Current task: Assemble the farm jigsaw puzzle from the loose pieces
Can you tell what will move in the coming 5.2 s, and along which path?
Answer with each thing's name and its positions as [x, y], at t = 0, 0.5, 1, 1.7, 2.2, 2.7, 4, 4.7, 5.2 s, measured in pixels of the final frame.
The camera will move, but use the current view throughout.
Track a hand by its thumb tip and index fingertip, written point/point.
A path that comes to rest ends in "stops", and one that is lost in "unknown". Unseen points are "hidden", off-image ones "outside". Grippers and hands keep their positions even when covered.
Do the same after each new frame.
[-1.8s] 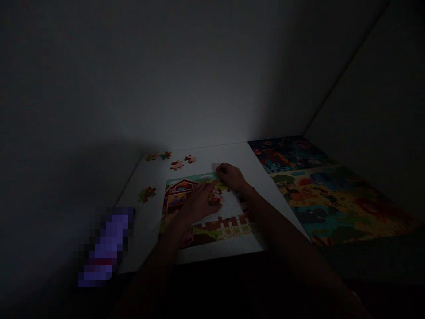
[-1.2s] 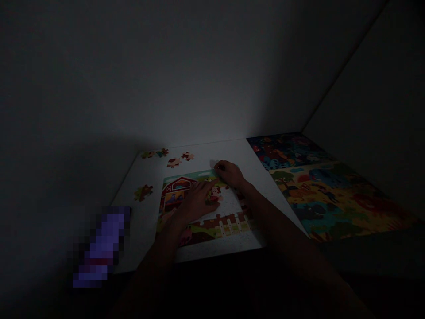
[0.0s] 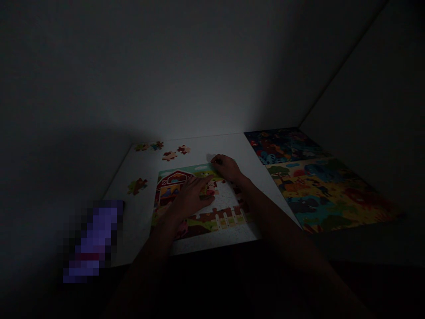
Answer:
left hand: [211, 197]/[213, 177] [211, 197]/[214, 180] [213, 193]/[215, 183] [174, 185]/[179, 179] stops
right hand: [213, 164]/[211, 163] [214, 164]/[211, 163] [213, 164]/[211, 163] [214, 165]/[212, 164] [215, 159]/[214, 160] [216, 157]/[216, 157] [171, 159]/[172, 156] [179, 151]/[183, 148] [185, 155]/[190, 150]

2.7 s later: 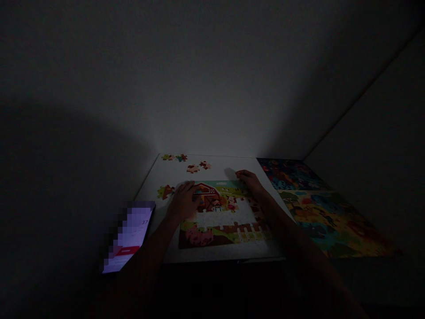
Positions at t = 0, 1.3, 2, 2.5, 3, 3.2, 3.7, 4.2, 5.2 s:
cream and reddish-brown spotted puzzle piece: [205, 166] hidden [202, 168] [206, 165] [210, 166] [216, 165] [227, 176] [234, 184] [243, 194]
right hand: [237, 176]/[236, 175] [195, 171]/[195, 169] [202, 166]/[204, 163] [206, 169]/[210, 166] [209, 167]/[213, 164] [216, 166]/[219, 163] [231, 175]/[231, 173] [238, 183]/[238, 180] [247, 193]/[246, 190]

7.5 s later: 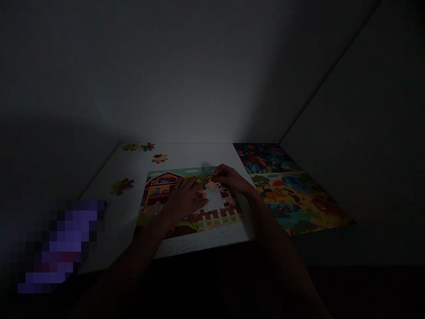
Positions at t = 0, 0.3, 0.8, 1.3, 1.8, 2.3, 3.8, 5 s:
cream and reddish-brown spotted puzzle piece: [212, 181] [209, 184] [209, 188] [208, 189] [208, 189] [208, 190] [209, 189] [212, 189]
right hand: [213, 180]/[216, 174] [212, 183]/[216, 178] [212, 187]/[213, 183] [211, 187]/[211, 185] [212, 188]/[209, 185] [212, 189]/[209, 187] [214, 186]/[210, 189] [215, 188]/[216, 185]

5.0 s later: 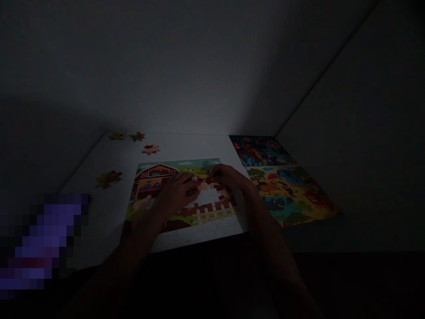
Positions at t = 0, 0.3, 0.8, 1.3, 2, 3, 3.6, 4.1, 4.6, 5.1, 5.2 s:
lime green and brown puzzle piece: [108, 179] [108, 179] [108, 179] [108, 179] [108, 179] [108, 179] [108, 179] [106, 182] [107, 180] [101, 177] [101, 172]
left hand: [196, 190]/[199, 187] [196, 190]/[198, 187] [195, 186]/[198, 184] [179, 178]/[187, 176] [151, 178]/[153, 172] [151, 178]/[151, 171] [151, 180]/[151, 174] [151, 179]/[152, 178] [152, 177]/[152, 174] stops
right hand: [209, 181]/[211, 178] [210, 182]/[211, 180] [209, 181]/[210, 181] [208, 183]/[211, 179] [204, 179]/[209, 179] [126, 166]/[125, 167] [107, 176]/[108, 169] [117, 187]/[104, 175] [118, 184]/[112, 173] [111, 175]/[105, 164] [110, 171]/[103, 162]

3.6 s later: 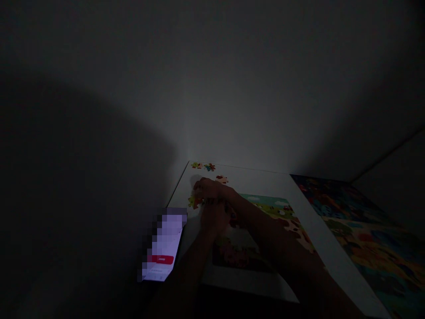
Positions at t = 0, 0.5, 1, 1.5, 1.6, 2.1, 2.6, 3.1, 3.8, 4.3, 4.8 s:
lime green and brown puzzle piece: [195, 202] [194, 200] [195, 199] [195, 196] [196, 192] [223, 187] [233, 195] [236, 200] [242, 217] [243, 228] [241, 236]
right hand: [196, 196]/[194, 189] [201, 206]/[192, 194] [202, 204]/[198, 193] [200, 195]/[199, 187] [201, 193]/[198, 185] [229, 192]/[222, 181] [240, 199]/[231, 188] [242, 203]/[234, 193] [242, 211]/[242, 208] [242, 222]/[239, 220] [243, 231]/[236, 226]

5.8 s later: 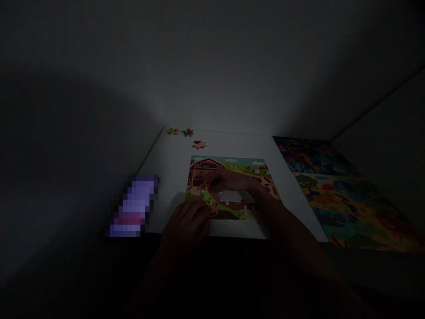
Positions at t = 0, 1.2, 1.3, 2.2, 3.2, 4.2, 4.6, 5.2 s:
left hand: [207, 219]/[213, 210] [207, 220]/[212, 207] [207, 220]/[212, 207] [211, 221]/[212, 207] [211, 221]/[210, 205] [212, 219]/[209, 204] [211, 219]/[209, 203] [213, 210]/[210, 201]
right hand: [209, 193]/[204, 189] [209, 191]/[201, 192] [210, 191]/[201, 192] [204, 189]/[202, 192] [210, 184]/[207, 186] stops

